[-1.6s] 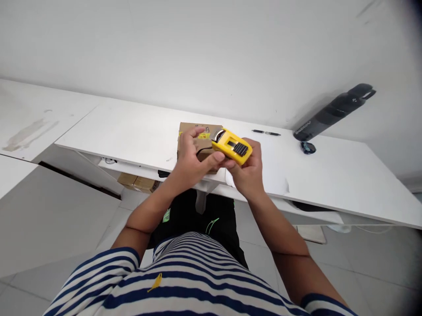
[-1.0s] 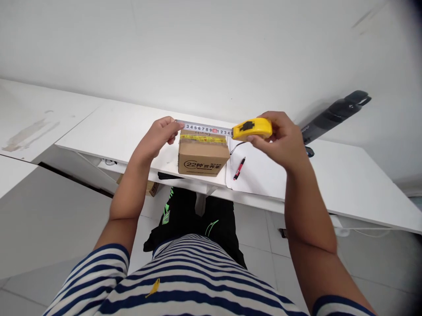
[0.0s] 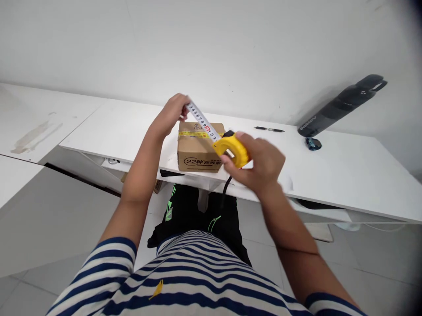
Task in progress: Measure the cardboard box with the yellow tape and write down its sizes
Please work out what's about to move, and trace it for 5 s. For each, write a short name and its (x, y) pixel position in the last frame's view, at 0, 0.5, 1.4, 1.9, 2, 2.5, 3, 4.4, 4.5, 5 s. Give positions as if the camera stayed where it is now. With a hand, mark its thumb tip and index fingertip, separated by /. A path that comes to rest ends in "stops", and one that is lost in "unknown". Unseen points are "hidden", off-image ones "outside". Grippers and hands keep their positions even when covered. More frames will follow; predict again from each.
yellow tape measure: (232, 149) (206, 159) (253, 139) (218, 122) (222, 124) (236, 138) (236, 137) (222, 185) (222, 191) (231, 200)
cardboard box with yellow tape strip: (200, 147) (200, 147) (186, 148) (196, 145) stops
red pen: (240, 164) (240, 164) (240, 164) (240, 164) (240, 164) (240, 164) (240, 164) (240, 164) (240, 164) (288, 160)
left hand: (188, 100)/(187, 109) (206, 124)/(202, 129) (182, 170)/(172, 141) (201, 113)/(194, 133) (209, 114)/(193, 135) (186, 123)/(175, 133) (184, 127)/(174, 131) (225, 187)/(224, 181) (235, 205)/(227, 185) (232, 209)/(232, 189)
right hand: (218, 158)/(229, 134) (188, 161)/(202, 147) (246, 139)/(261, 128) (207, 139)/(223, 97) (208, 141)/(221, 101) (232, 146)/(239, 122) (230, 145)/(239, 119) (246, 202)/(232, 177) (250, 173)/(245, 158) (255, 151)/(248, 158)

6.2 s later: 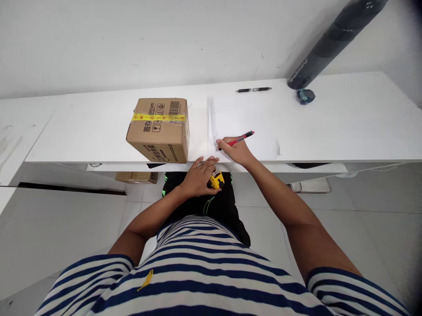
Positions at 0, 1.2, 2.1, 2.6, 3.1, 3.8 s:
yellow tape measure: (216, 181) (217, 180) (201, 181) (183, 161) (222, 109) (197, 133)
red pen: (237, 140) (238, 140) hidden hidden (214, 149) (214, 149)
left hand: (219, 190)/(218, 170) (220, 190)/(218, 171) (222, 214)/(201, 152) (160, 162)/(160, 152) (124, 115)/(122, 126) (126, 99)/(123, 104)
right hand: (215, 140)/(219, 150) (217, 140)/(224, 152) (213, 143)/(217, 110) (179, 174)/(178, 138) (215, 117)/(217, 105) (181, 147)/(191, 125)

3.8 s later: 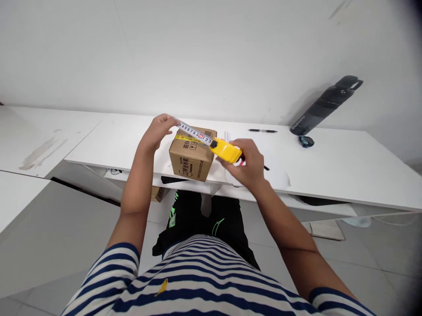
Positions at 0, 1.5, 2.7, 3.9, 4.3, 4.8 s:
yellow tape measure: (228, 152) (220, 131) (230, 141) (227, 143) (226, 142) (229, 188)
left hand: (179, 121)/(174, 124) (202, 153)/(197, 137) (172, 128)/(165, 136) (176, 138)/(178, 145) (175, 137)/(172, 146) (242, 210)/(235, 189)
right hand: (214, 160)/(223, 146) (218, 148)/(231, 129) (232, 152)/(235, 128) (232, 150)/(228, 133) (225, 153)/(226, 131) (222, 197)/(228, 184)

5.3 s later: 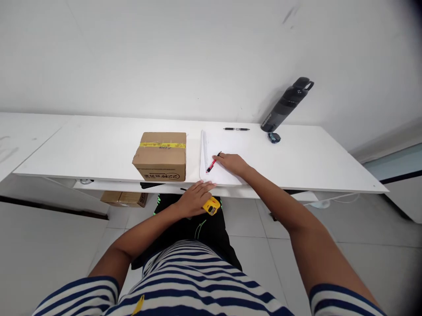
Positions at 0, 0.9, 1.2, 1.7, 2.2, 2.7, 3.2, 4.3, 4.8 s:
yellow tape measure: (211, 205) (209, 198) (209, 197) (209, 196) (211, 196) (211, 196) (209, 193) (171, 165) (199, 143)
red pen: (213, 163) (223, 165) (224, 165) (224, 165) (225, 166) (224, 166) (225, 166) hidden (212, 168)
left hand: (208, 207)/(210, 199) (208, 201)/(210, 192) (209, 202)/(210, 191) (210, 202)/(209, 192) (212, 202)/(209, 191) (212, 203)/(209, 191) (212, 201)/(209, 187) (163, 181)/(160, 166) (139, 145)/(133, 150)
right hand: (223, 160)/(215, 156) (206, 166)/(216, 175) (207, 166)/(212, 175) (207, 166)/(215, 175) (207, 165)/(217, 175) (208, 165)/(220, 174) (210, 164)/(211, 173) (179, 180)/(179, 158) (203, 148)/(199, 135)

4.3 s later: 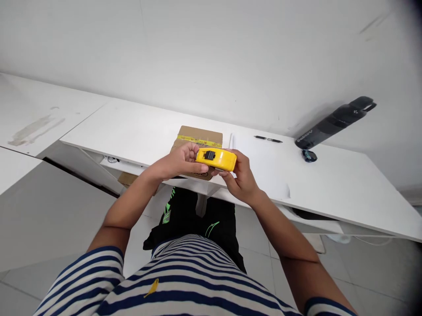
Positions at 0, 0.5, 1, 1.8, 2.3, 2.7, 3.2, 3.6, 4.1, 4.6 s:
yellow tape measure: (216, 159) (241, 143) (235, 143) (207, 175) (207, 165) (207, 172) (242, 178) (249, 165) (247, 147) (258, 137)
cardboard box with yellow tape strip: (196, 146) (196, 146) (196, 146) (196, 146) (196, 146) (196, 146) (198, 155) (202, 154) (199, 146) (199, 146)
left hand: (210, 172)/(202, 157) (177, 133)/(170, 137) (186, 137)/(176, 149) (209, 129)/(198, 131) (210, 129)/(200, 135) (211, 130)/(204, 135) (198, 172)/(193, 144) (187, 173)/(180, 155) (230, 142)/(214, 160) (180, 147)/(164, 156)
right hand: (220, 175)/(225, 153) (246, 148)/(241, 134) (233, 155)/(236, 136) (189, 180)/(209, 160) (188, 170)/(210, 152) (189, 177)/(210, 155) (225, 178)/(255, 165) (244, 164)/(272, 150) (246, 165)/(242, 136) (250, 141)/(248, 130)

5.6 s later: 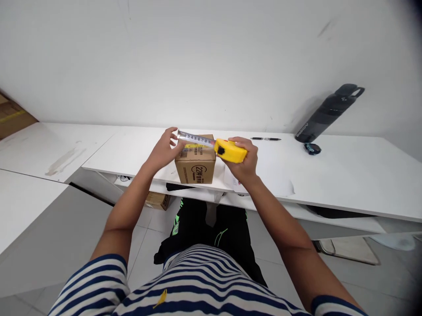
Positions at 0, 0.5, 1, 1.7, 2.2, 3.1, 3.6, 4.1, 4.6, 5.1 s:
yellow tape measure: (231, 151) (221, 198) (229, 203) stops
red pen: (242, 172) (242, 172) (239, 171) (255, 169) (252, 165) (245, 169) stops
left hand: (185, 145)/(178, 132) (232, 209)/(219, 181) (231, 211)/(232, 184) (235, 210)/(232, 181) (230, 209)/(227, 178) (228, 207)/(227, 179) (228, 207)/(228, 179) (227, 207)/(227, 179) (227, 207)/(227, 180) (229, 211)/(227, 182)
right hand: (218, 159)/(234, 145) (237, 205)/(229, 185) (249, 163)/(245, 164) (237, 159)/(239, 164) (237, 157)/(238, 162) (226, 166)/(237, 177) (228, 166)/(239, 177) (229, 167)/(240, 178) (230, 167)/(241, 178) (231, 167)/(237, 176)

